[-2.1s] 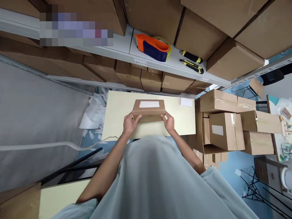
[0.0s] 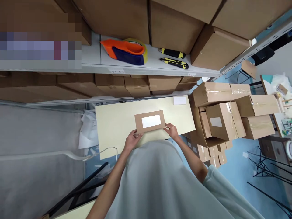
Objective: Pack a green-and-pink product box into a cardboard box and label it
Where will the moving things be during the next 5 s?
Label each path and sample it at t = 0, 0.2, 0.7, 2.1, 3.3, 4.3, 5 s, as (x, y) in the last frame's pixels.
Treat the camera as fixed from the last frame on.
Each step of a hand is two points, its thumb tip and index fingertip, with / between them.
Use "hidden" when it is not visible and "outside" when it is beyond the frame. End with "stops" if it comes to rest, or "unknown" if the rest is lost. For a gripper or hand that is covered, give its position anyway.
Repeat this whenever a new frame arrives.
white label with yellow corner: (180, 100) (180, 100) (180, 100) (180, 100) (179, 99) (168, 101) (169, 100)
left hand: (142, 133)/(139, 130) (139, 131)/(137, 130) (141, 126)/(134, 121) (172, 110)/(172, 105) (178, 108)/(178, 106) (164, 99)/(164, 101) (166, 98)/(165, 101)
right hand: (164, 128)/(162, 124) (163, 129)/(162, 124) (167, 125)/(165, 122) (177, 104)/(175, 101) (185, 103)/(181, 102) (175, 104)/(172, 98) (176, 103)/(174, 97)

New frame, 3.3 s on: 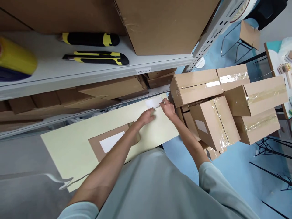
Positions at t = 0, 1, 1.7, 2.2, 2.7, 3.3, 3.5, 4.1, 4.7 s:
white label with yellow corner: (154, 102) (138, 108) (130, 112) (84, 172) (10, 214) outside outside outside outside
left hand: (155, 115)/(155, 110) (132, 107)/(133, 109) (126, 111)/(126, 114) (65, 173)/(80, 164) outside/(39, 208) outside outside outside outside
right hand: (162, 105)/(159, 105) (151, 108)/(147, 100) (151, 108)/(148, 99) (98, 163)/(112, 152) (50, 194)/(81, 173) outside/(48, 209) outside/(48, 214) outside/(51, 208) outside

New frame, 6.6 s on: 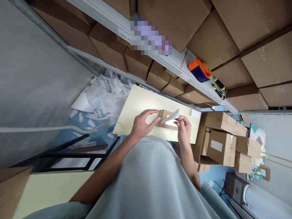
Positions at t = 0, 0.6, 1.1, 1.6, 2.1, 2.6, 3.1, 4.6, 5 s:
white label with yellow corner: (172, 117) (193, 121) (195, 128) (192, 129) (168, 141) (180, 130) (176, 121) stops
left hand: (158, 116)/(158, 112) (183, 125)/(181, 125) (187, 128)/(181, 128) (188, 130)/(182, 130) (170, 136)/(166, 135) (178, 133)/(172, 135) (177, 124)/(173, 126) (176, 125)/(173, 127) (174, 123)/(174, 114)
right hand: (180, 117)/(178, 120) (194, 122)/(190, 125) (199, 127)/(193, 128) (191, 129)/(189, 130) (167, 148)/(168, 153) (181, 130)/(182, 131) (175, 116)/(177, 117) unknown

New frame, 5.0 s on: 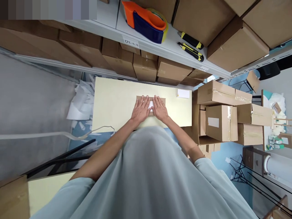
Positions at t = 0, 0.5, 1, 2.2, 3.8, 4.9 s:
small flat cardboard box: (151, 106) (151, 106) (151, 106) (143, 102) (128, 101) (128, 101)
white label with yellow corner: (151, 106) (152, 106) (153, 106) (145, 101) (129, 101) (129, 101)
orange and blue tape dispenser: (146, 23) (146, 23) (146, 23) (146, 23) (146, 23) (129, 77)
left hand: (151, 108)/(150, 99) (150, 110)/(150, 101) (153, 109)/(153, 100) (134, 108)/(131, 105) (102, 84)/(100, 79) (123, 95)/(126, 92)
right hand: (152, 107)/(153, 98) (154, 108)/(155, 100) (155, 108)/(156, 99) (154, 112)/(155, 105) (145, 62)/(143, 53) (124, 91)/(131, 86)

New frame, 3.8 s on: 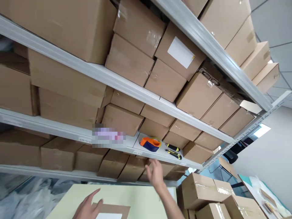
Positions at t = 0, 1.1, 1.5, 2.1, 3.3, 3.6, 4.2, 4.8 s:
orange and blue tape dispenser: (151, 144) (140, 183) (139, 213) outside outside outside outside outside
left hand: (101, 196)/(100, 190) (131, 204)/(131, 201) outside outside outside outside outside outside
right hand: (147, 167)/(147, 160) (135, 199)/(136, 193) outside outside outside outside outside outside

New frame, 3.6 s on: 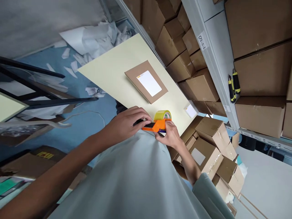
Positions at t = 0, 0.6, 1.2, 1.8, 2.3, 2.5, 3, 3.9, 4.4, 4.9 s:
small flat cardboard box: (146, 82) (146, 82) (146, 82) (146, 82) (147, 81) (148, 80) (151, 84) (154, 91) (156, 93) (156, 95)
white label with yellow corner: (149, 83) (149, 83) (149, 83) (149, 83) (150, 82) (150, 81) (153, 84) (157, 92) (159, 95) (159, 96)
orange and blue tape dispenser: (158, 123) (156, 126) (163, 115) (161, 111) (162, 113) (163, 113) (164, 117) (151, 108) (150, 112) (178, 116)
left hand: (148, 120)/(149, 124) (142, 115)/(141, 117) (138, 99)/(138, 100) (138, 93)/(139, 91) unknown
right hand: (154, 132)/(157, 127) (152, 133)/(159, 131) (160, 119)/(167, 115) (156, 115)/(164, 111) (155, 116)/(162, 114) (155, 115)/(160, 115) (158, 119)/(164, 119) (146, 113)/(152, 111) (144, 116)/(150, 114) (173, 120)/(179, 118)

